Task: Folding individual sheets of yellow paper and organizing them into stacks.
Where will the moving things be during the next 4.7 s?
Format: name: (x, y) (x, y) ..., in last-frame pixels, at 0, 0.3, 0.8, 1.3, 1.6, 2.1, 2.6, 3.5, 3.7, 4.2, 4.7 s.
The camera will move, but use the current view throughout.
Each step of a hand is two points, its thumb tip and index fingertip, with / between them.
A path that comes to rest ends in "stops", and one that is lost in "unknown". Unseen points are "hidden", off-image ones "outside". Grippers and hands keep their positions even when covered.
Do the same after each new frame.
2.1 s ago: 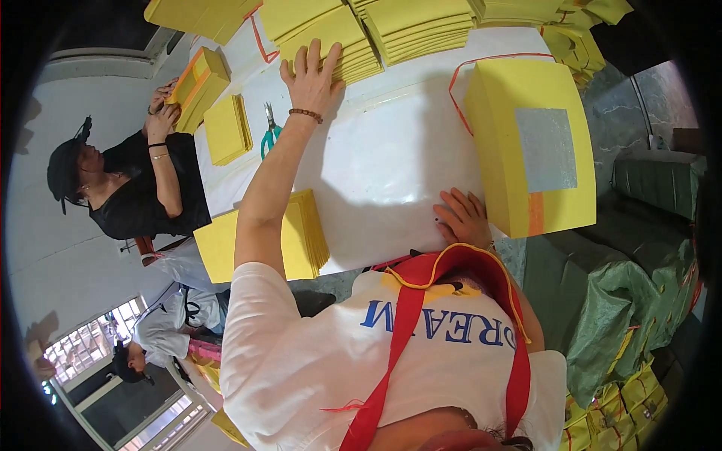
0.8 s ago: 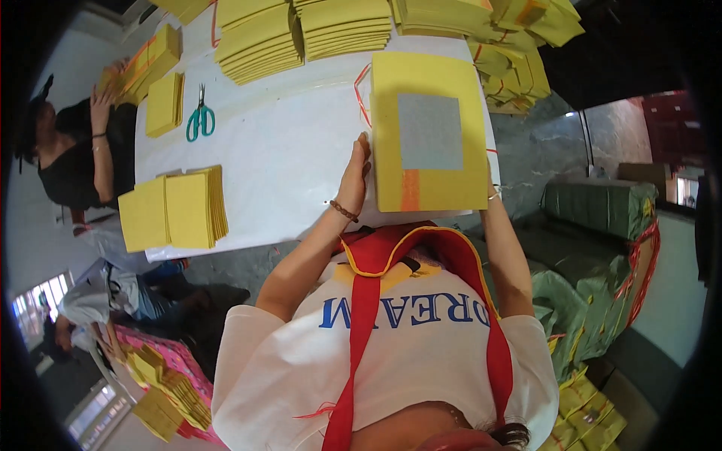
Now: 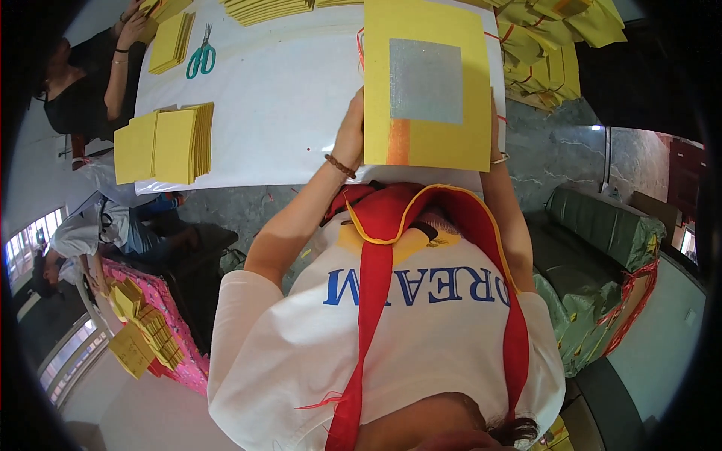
yellow paper sheet with silver square: (426, 81) (424, 82) (424, 83) (424, 82) (423, 82) (426, 68) (423, 115) (423, 86) (423, 85) (426, 81) (423, 86)
left hand: (356, 94)/(371, 84) (379, 147)/(389, 114) (381, 158)/(385, 146) (379, 143)/(376, 141) (378, 136)/(376, 137) (365, 113)/(386, 87) (359, 140)/(382, 122) (368, 95)/(354, 87) (368, 92)/(352, 84) (409, 93)/(415, 60) (432, 122)/(440, 78)
right hand: (487, 99)/(464, 83) (487, 137)/(478, 116) (467, 153)/(461, 139) (482, 158)/(461, 132) (481, 165)/(462, 131) (470, 125)/(468, 106) (471, 181)/(469, 161) (466, 114)/(469, 96) (466, 109)/(469, 92) (463, 106)/(465, 92) (423, 132)/(437, 84)

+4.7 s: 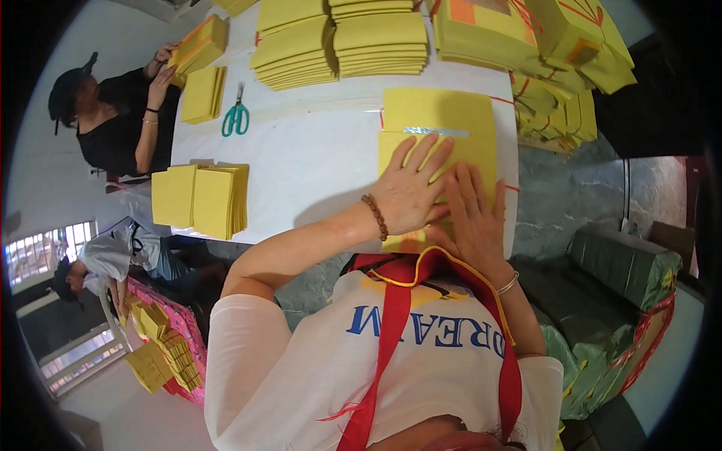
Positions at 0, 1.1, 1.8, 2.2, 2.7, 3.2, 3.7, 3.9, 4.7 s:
yellow paper sheet with silver square: (438, 178) (344, 104) (309, 122) stops
yellow paper sheet with silver square: (438, 110) (438, 110) (438, 110) (434, 169) (434, 172) (437, 167) (429, 206) (430, 204) (435, 170)
left hand: (447, 206)/(455, 164) (307, 136)/(317, 105) (325, 125)/(322, 118) (413, 244)/(425, 230) (420, 222)/(419, 218) (413, 218)/(418, 205) (376, 223)/(399, 218) (384, 230)/(398, 218) (395, 172)/(398, 178)
right hand: (438, 218)/(451, 175) (538, 193)/(557, 164) (482, 214)/(481, 195) (468, 210)/(467, 200) (517, 205)/(470, 201) (475, 213)/(473, 195) (474, 237)/(471, 217) (473, 240)/(470, 225) (472, 194)/(481, 168)

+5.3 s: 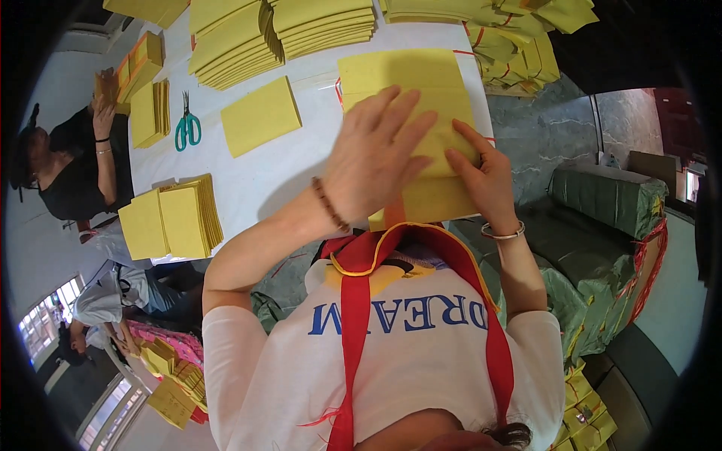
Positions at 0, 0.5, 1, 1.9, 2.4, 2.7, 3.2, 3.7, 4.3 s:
yellow paper sheet with silver square: (408, 133) (414, 137) (423, 126) (264, 114) (256, 117) stops
yellow paper sheet with silver square: (399, 68) (399, 68) (399, 68) (399, 68) (399, 68) (405, 134) stops
left hand: (416, 156)/(427, 112) (423, 175)/(433, 124) (402, 149)/(423, 116) (276, 134)/(269, 110) (273, 124)/(276, 113) (385, 216)/(394, 199) (384, 197)/(384, 193) stops
right hand: (449, 154)/(454, 125) (418, 209)/(437, 158) (527, 164)/(515, 117) (494, 171)/(473, 151) (457, 181)/(457, 159) (453, 182)/(454, 162) (479, 178)/(456, 168) (479, 179)/(460, 160) (460, 185)/(458, 155)

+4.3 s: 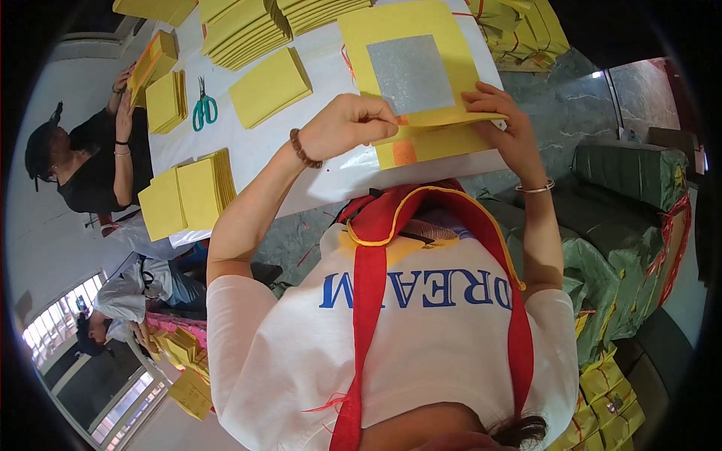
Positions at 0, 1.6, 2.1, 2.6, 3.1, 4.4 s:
yellow paper sheet with silver square: (410, 73) (414, 83) (416, 78) (414, 80) (416, 88) (270, 89)
left hand: (388, 136)/(390, 134) (369, 96)/(364, 99) (397, 94)/(402, 71) (428, 121)/(437, 80) (432, 129)/(437, 90) (288, 102)/(277, 83)
right hand: (472, 129)/(466, 98) (463, 99)/(466, 76) (461, 96)/(464, 76) (457, 106)/(466, 80) (442, 149)/(450, 105) (469, 130)/(462, 110)

